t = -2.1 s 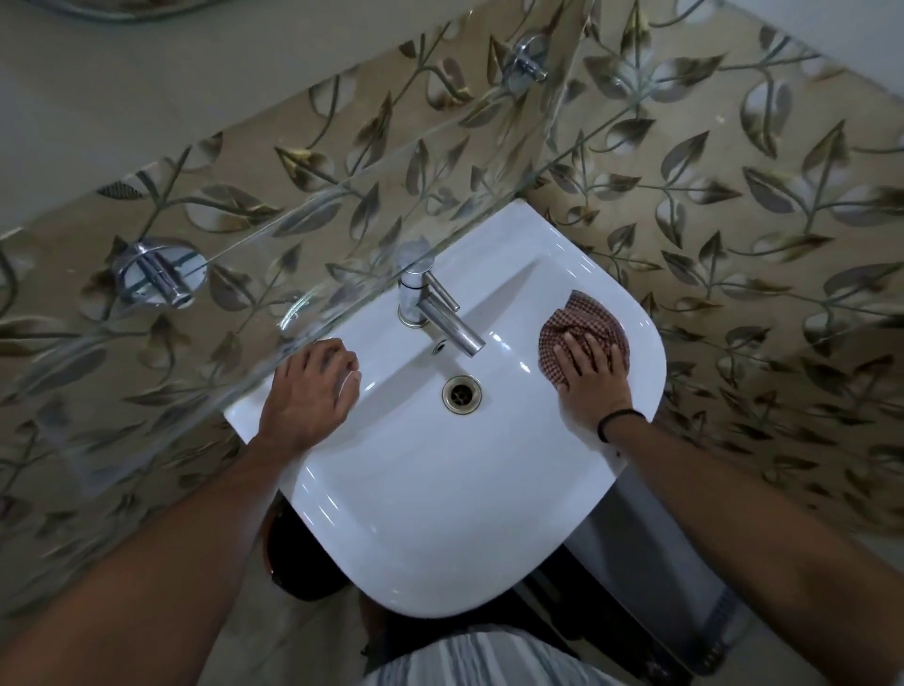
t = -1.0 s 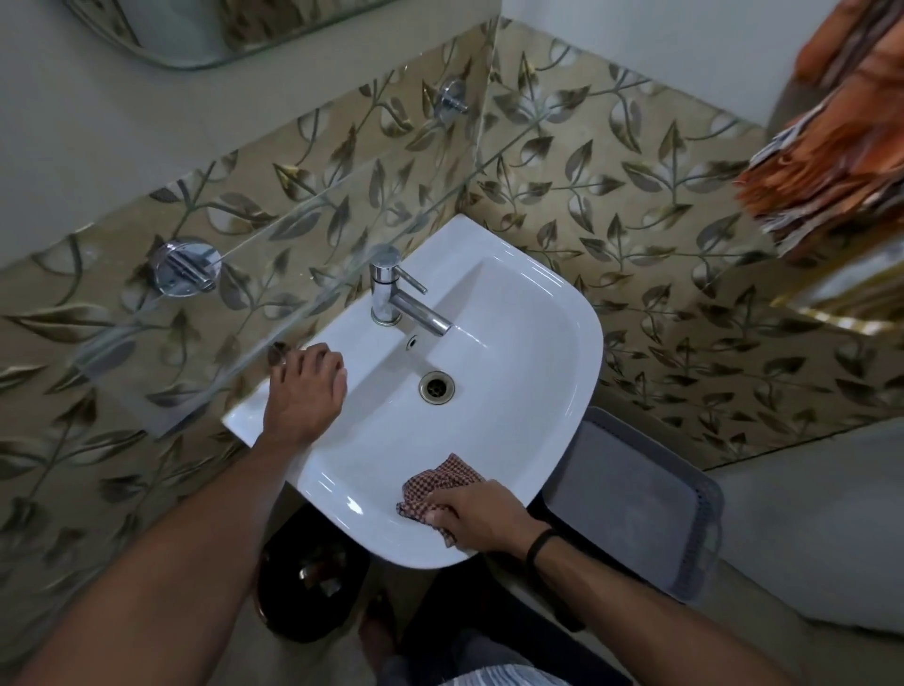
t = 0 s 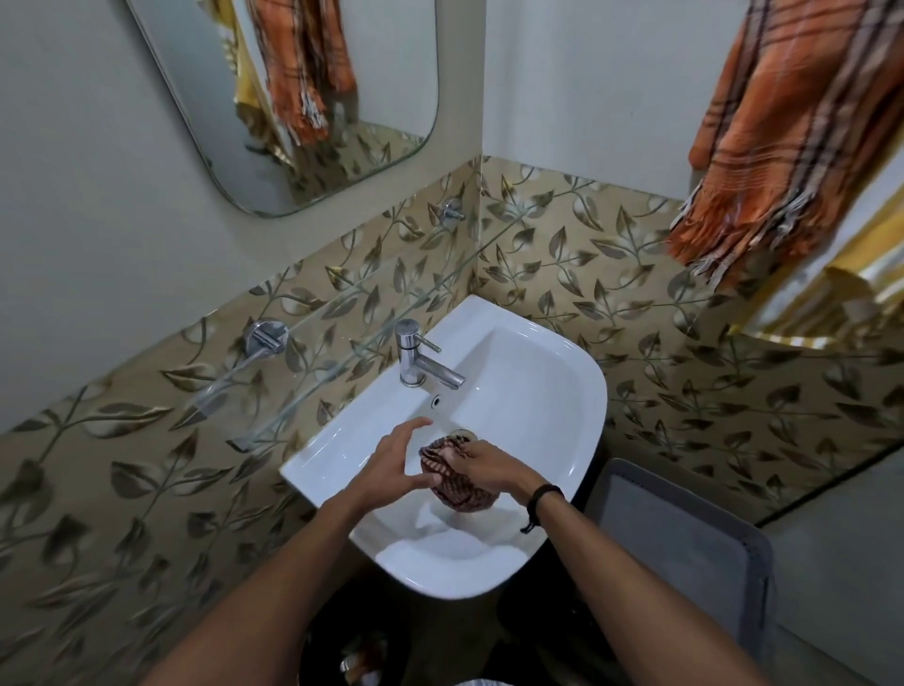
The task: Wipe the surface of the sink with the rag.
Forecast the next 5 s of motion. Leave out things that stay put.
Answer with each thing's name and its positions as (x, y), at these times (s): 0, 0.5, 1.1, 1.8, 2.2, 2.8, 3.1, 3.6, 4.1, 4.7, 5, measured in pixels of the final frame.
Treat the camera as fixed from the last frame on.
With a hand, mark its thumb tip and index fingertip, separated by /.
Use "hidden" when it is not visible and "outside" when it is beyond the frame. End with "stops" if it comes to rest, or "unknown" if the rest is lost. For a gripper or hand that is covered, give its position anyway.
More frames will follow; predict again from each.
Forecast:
red and white checkered rag: (455, 477) (442, 470) (445, 447) (477, 430) (467, 450) (470, 442) (473, 460) (473, 447) (448, 448) (453, 444) (435, 439)
left hand: (440, 479)/(435, 428) (431, 443)/(433, 435) (440, 423)/(436, 430) (457, 444)/(453, 411) (443, 410)/(458, 399) (448, 426)/(444, 413) (463, 425)/(453, 380) (468, 404)/(461, 377) (443, 399)/(443, 394) (436, 416)/(436, 409) (431, 411)/(429, 407)
right hand: (444, 448)/(446, 467) (449, 420)/(457, 452) (435, 423)/(443, 404) (454, 392)/(458, 390) (469, 394)/(464, 357) (465, 405)/(459, 376) (458, 412)/(439, 373) (475, 394)/(484, 397) (460, 407)/(473, 414) (481, 404)/(464, 403) (471, 406)/(455, 390)

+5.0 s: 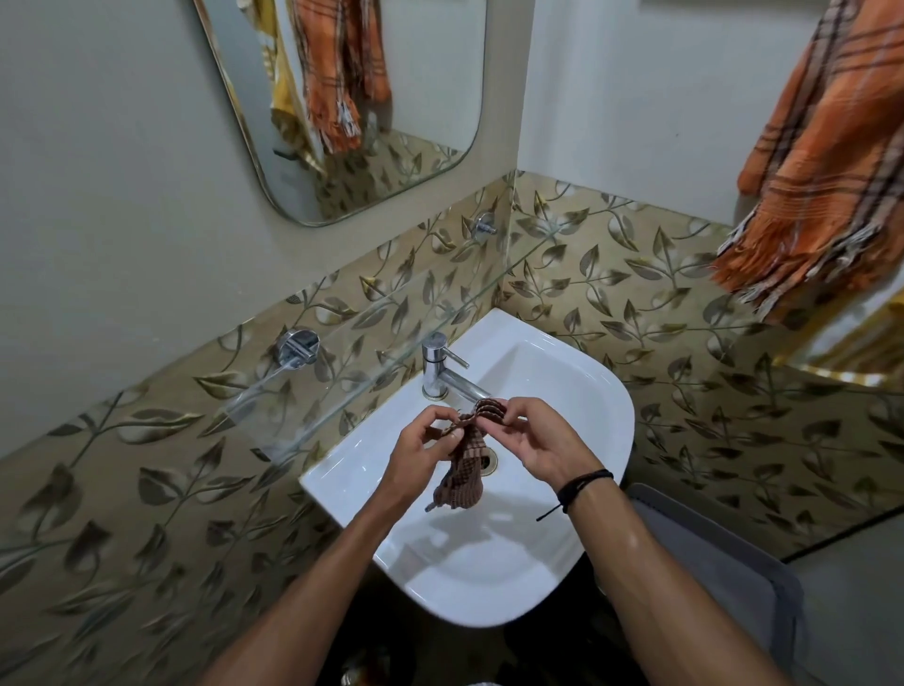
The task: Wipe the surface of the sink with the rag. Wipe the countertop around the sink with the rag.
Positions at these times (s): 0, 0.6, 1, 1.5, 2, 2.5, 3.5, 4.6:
red and white checkered rag: (465, 460) (477, 420) (486, 426) (515, 405) (511, 340) (560, 330) (556, 251) (506, 227)
left hand: (463, 430)/(459, 425) (495, 439)/(463, 380) (480, 399)/(482, 359) (506, 355)/(513, 339) (480, 258)/(468, 233) (545, 326)/(542, 302) (470, 259)/(468, 246) (471, 285)/(459, 273)
right hand: (503, 427)/(486, 409) (479, 389)/(488, 395) (508, 363)/(521, 372) (526, 386)/(518, 375) (535, 356)/(542, 351) (553, 298)/(560, 287) (566, 220)/(567, 219) (498, 226)/(503, 209)

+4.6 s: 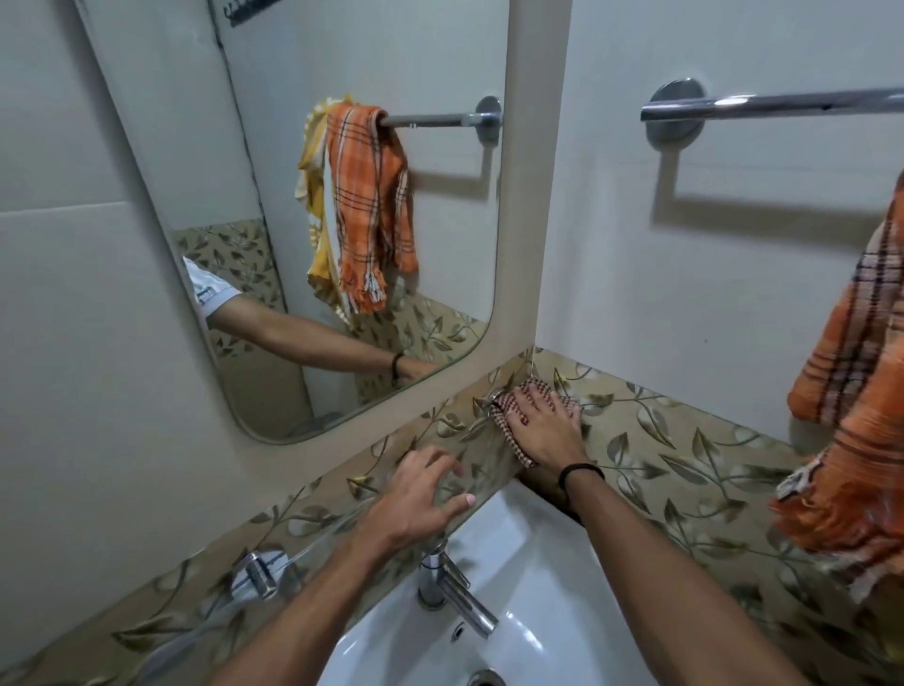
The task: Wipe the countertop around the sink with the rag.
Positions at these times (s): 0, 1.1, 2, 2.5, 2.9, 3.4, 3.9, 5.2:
red and white checkered rag: (520, 410) (522, 409) (518, 435) (525, 443) (542, 425) (546, 425) (546, 417) (533, 414)
right hand: (510, 410)/(518, 388) (516, 398)/(527, 382) (520, 427)/(551, 411) (524, 437)/(537, 442) (565, 420)/(544, 410) (559, 406)/(531, 415) (542, 407)/(546, 414) (526, 415)/(564, 398)

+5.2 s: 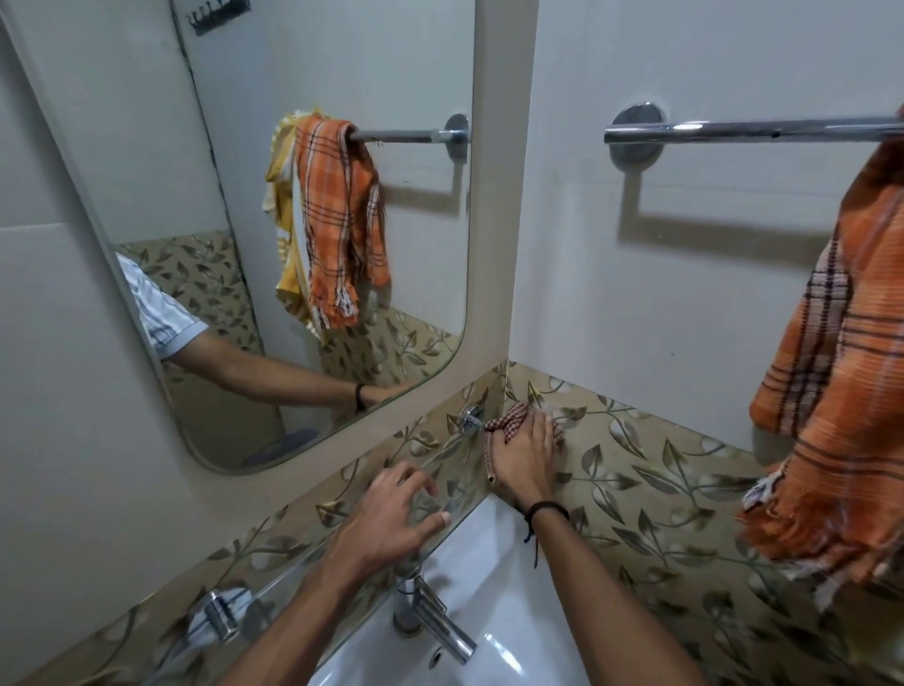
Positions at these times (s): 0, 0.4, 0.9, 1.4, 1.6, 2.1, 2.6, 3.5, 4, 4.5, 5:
red and white checkered rag: (508, 427) (504, 429) (522, 429) (527, 435) (515, 424) (465, 435) (449, 454) (436, 488) (439, 483) (410, 527) (404, 521)
left hand: (448, 515)/(435, 497) (448, 516)/(436, 496) (447, 514)/(436, 495) (448, 512)/(434, 494) (449, 512)/(435, 492) (429, 500)/(430, 489) (428, 503)/(428, 497) (361, 554)/(364, 543) stops
right hand: (502, 429)/(539, 410) (500, 432)/(531, 415) (522, 434)/(554, 425) (523, 434)/(536, 428) (509, 439)/(540, 417) (447, 442)/(482, 410) (441, 457)/(450, 441) (437, 473)/(437, 449) (444, 471)/(441, 443) (418, 519)/(410, 485) (411, 528)/(411, 490)

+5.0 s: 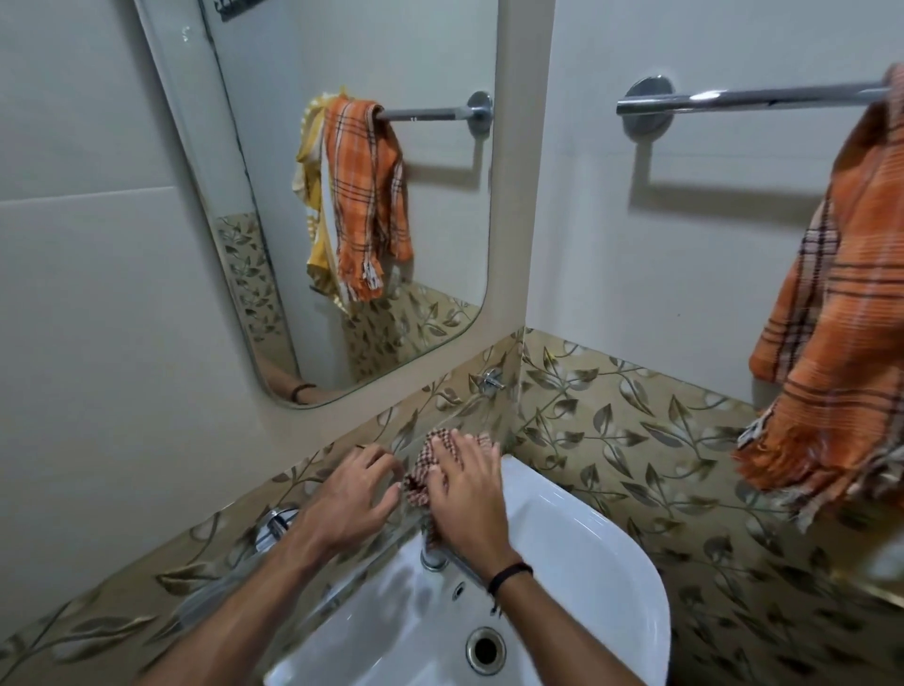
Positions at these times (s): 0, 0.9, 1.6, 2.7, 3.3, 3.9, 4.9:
red and white checkered rag: (432, 461) (484, 449) (506, 433) (432, 516) (455, 466) (434, 451) (382, 496)
left hand: (400, 485)/(403, 477) (401, 480)/(399, 475) (401, 478)/(399, 471) (398, 473)/(399, 470) (400, 480)/(400, 474) (389, 478)/(390, 480) (339, 528)/(338, 527)
right hand: (439, 466)/(437, 436) (507, 464)/(491, 455) (525, 442)/(504, 435) (452, 495)/(411, 476) (449, 452)/(470, 462) (438, 440)/(462, 409) (375, 498)/(387, 479)

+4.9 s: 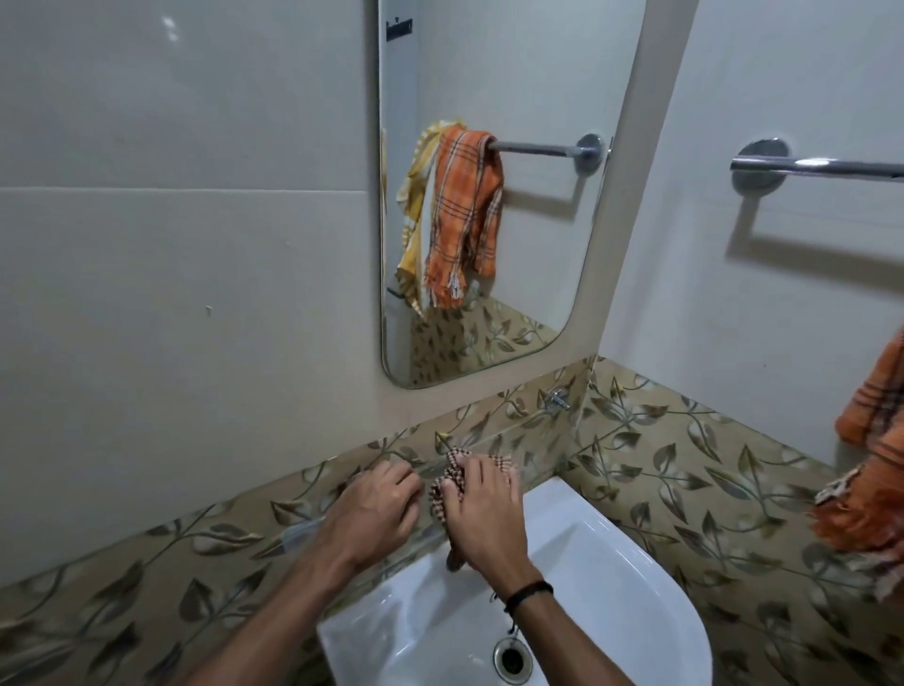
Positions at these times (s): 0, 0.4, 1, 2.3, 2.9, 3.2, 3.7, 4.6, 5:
red and white checkered rag: (455, 481) (497, 488) (510, 475) (476, 478) (450, 498) (405, 508) (414, 510) (400, 508) (399, 515)
left hand: (416, 500)/(413, 499) (414, 496)/(413, 499) (412, 497)/(410, 500) (414, 497)/(415, 496) (374, 503)/(374, 504) (363, 498)/(368, 491) (356, 497)/(365, 488) (354, 500)/(362, 494) (351, 505)/(360, 494)
right hand: (450, 481)/(459, 468) (514, 470)/(541, 479) (509, 455)/(512, 469) (489, 470)/(500, 433) (448, 469)/(450, 457) (396, 500)/(403, 470) (407, 511)/(410, 477) (391, 509)/(398, 474) (391, 515)/(399, 479)

